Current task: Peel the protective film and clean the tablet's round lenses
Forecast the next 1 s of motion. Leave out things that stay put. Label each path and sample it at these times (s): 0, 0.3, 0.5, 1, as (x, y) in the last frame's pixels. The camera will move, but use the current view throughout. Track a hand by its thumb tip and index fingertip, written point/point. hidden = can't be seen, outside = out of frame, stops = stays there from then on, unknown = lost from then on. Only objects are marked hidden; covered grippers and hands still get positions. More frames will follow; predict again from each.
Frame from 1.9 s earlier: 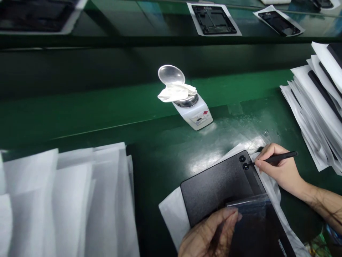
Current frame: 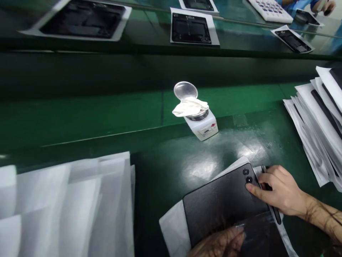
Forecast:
black tweezers: (271, 197) (269, 186) (263, 188) (261, 165)
right hand: (258, 186)/(247, 186) (264, 176)/(246, 171) (257, 175)/(241, 174) (248, 164)/(242, 151)

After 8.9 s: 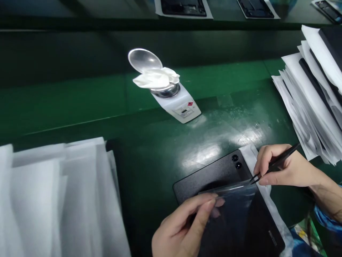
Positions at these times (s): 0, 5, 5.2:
black tweezers: (275, 163) (262, 201) (268, 198)
right hand: (257, 187)/(264, 179) (241, 211)/(224, 182) (243, 211)/(225, 183)

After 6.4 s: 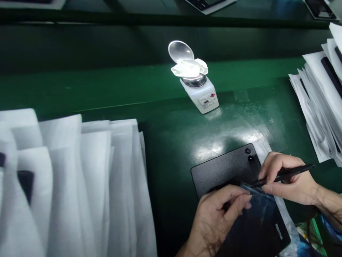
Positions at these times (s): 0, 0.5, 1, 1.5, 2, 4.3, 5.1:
black tweezers: (284, 174) (288, 183) (281, 155) (279, 157) (279, 157) (267, 161) (276, 154)
right hand: (260, 188)/(269, 189) (260, 199)/(270, 203) (262, 155)/(270, 158) (258, 155)/(268, 160) (258, 155)/(267, 160) (261, 157)/(245, 153) (260, 160)/(264, 160)

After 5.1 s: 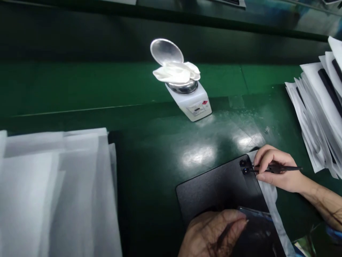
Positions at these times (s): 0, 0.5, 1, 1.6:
right hand: (258, 177)/(262, 175) (252, 172)/(260, 175) (256, 175)/(265, 177) (257, 179)/(268, 181)

